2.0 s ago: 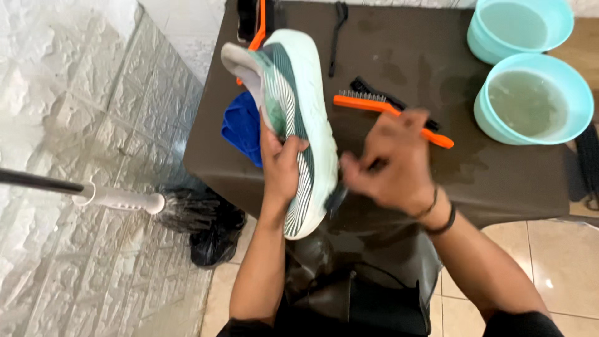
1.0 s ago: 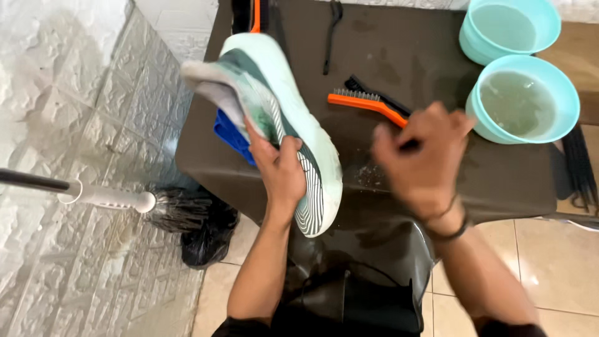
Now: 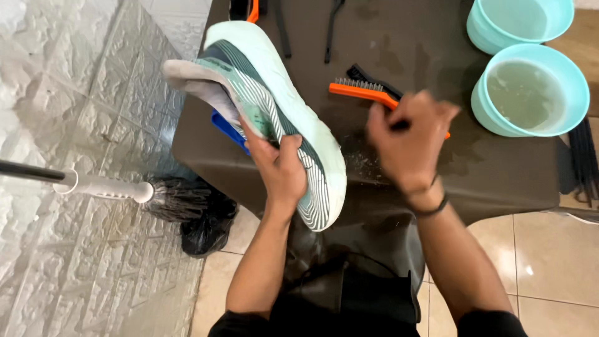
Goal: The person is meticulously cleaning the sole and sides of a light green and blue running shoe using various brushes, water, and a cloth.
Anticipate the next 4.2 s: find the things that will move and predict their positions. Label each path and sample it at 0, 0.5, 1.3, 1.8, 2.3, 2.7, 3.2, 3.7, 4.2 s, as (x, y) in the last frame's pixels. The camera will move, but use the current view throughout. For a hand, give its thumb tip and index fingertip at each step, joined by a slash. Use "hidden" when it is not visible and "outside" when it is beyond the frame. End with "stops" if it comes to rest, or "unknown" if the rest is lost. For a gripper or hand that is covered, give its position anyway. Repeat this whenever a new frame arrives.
light green and blue running shoe: (279, 117) (279, 121) (292, 118) (291, 120) (281, 122) (287, 120) (294, 124) (289, 125) (282, 128)
small black brush: (391, 128) (386, 119) (378, 126) (372, 148) (553, 93) (540, 104) (389, 138) (375, 148) (385, 144)
left hand: (296, 134)/(245, 93) (289, 141)/(242, 94) (315, 145)/(276, 93) (308, 149)/(269, 97) (291, 158)/(250, 108) (296, 162)/(260, 105) (301, 168)/(265, 108) (302, 168)/(261, 111) (297, 170)/(251, 117)
right hand: (375, 109)/(393, 128) (383, 100)/(400, 118) (364, 108)/(385, 122) (360, 128)/(380, 147) (564, 104)/(559, 87) (549, 116)/(538, 97) (381, 114)/(396, 132) (365, 126)/(381, 146) (373, 121)/(387, 142)

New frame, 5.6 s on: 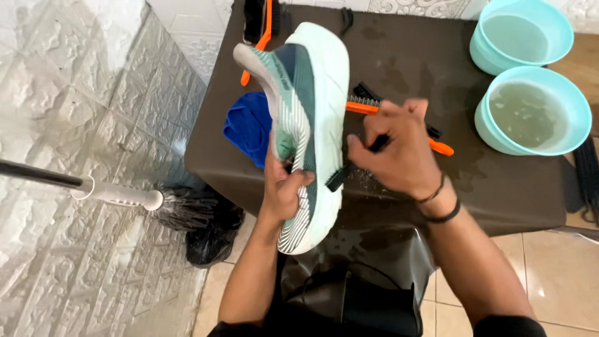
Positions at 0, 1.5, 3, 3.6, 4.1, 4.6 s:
light green and blue running shoe: (307, 133) (317, 133) (334, 132) (317, 128) stops
small black brush: (365, 154) (357, 131) (551, 109) (554, 133) (394, 230) (394, 231)
left hand: (310, 170)/(285, 114) (324, 178)/(322, 140) (331, 175)/(326, 134) (326, 167)/(318, 129) (336, 172)/(328, 142) (346, 176)/(338, 142)
right hand: (351, 140)/(379, 153) (341, 124)/(366, 140) (571, 118)/(557, 98) (549, 155)/(554, 123) (396, 246)/(387, 208) (397, 255)/(384, 212)

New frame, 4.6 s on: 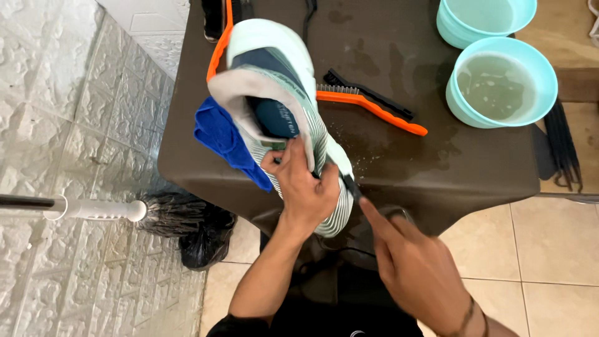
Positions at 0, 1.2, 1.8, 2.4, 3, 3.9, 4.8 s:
light green and blue running shoe: (288, 117) (270, 123) (263, 124) (266, 122) (265, 122) (257, 128) (272, 126)
small black brush: (376, 217) (354, 185) (389, 236) (362, 219) (349, 184) (506, 168) (482, 147)
left hand: (324, 168)/(312, 133) (302, 161)/(282, 125) (289, 162)/(256, 134) (297, 161)/(271, 127) (298, 157)/(267, 125) (280, 151)/(248, 110) (290, 154)/(284, 115)
right hand: (381, 241)/(365, 199) (358, 206)/(345, 167) (392, 252)/(378, 219) (374, 247)/(355, 207) (357, 207)/(343, 168) (507, 191)/(500, 150) (491, 146)/(477, 141)

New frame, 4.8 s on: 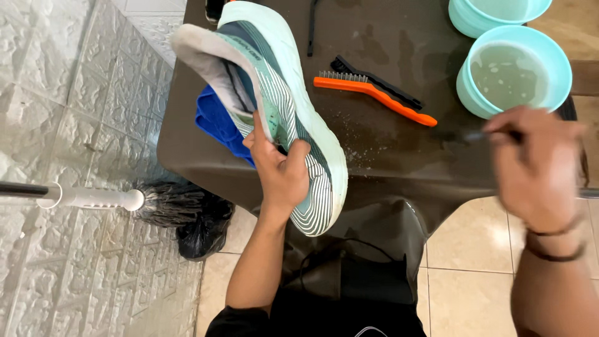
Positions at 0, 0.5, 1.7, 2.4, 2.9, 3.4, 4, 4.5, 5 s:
light green and blue running shoe: (279, 112) (283, 114) (262, 118) (304, 117) (307, 119) (317, 121) (315, 122) (237, 142) (172, 176)
small black brush: (491, 137) (361, 193) (374, 197) (536, 79) (356, 105) (361, 83) (355, 136) (400, 51) (395, 67)
left hand: (297, 142)/(292, 101) (302, 141)/(289, 93) (274, 139)/(231, 88) (310, 161)/(311, 115) (310, 159)/(309, 110) (316, 165)/(320, 138) (313, 169)/(317, 134) (245, 183)/(205, 126) (206, 216)/(126, 180)
right hand: (502, 136)/(487, 131) (346, 170)/(371, 183) (372, 164)/(375, 178) (562, 76)/(560, 75) (353, 79)/(377, 95) (352, 54)/(375, 75) (348, 110)/(363, 125) (412, 51)/(412, 46) (246, 139)/(241, 100)

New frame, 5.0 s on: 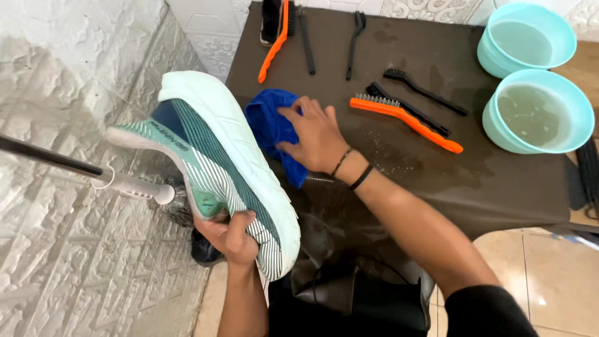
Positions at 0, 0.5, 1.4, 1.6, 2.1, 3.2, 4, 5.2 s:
light green and blue running shoe: (223, 168) (279, 144) (240, 141) (294, 156) (251, 150) (239, 147) (267, 152) (275, 150)
blue cloth: (274, 129) (331, 154) (333, 229) (342, 168) (332, 211) (308, 228) (329, 202) (347, 244)
left hand: (245, 208)/(186, 166) (302, 198)/(289, 172) (273, 186)/(251, 161) (312, 206)/(303, 181) (270, 186)/(261, 162) (257, 200)/(260, 207) (283, 207)/(260, 198) (270, 191)/(258, 147)
right hand: (282, 147)/(282, 113) (319, 182)/(324, 163) (329, 242)/(333, 224) (337, 168)/(333, 148) (325, 239)/(330, 224) (320, 242)/(324, 239) (322, 244)/(328, 232) (354, 273)/(364, 238)

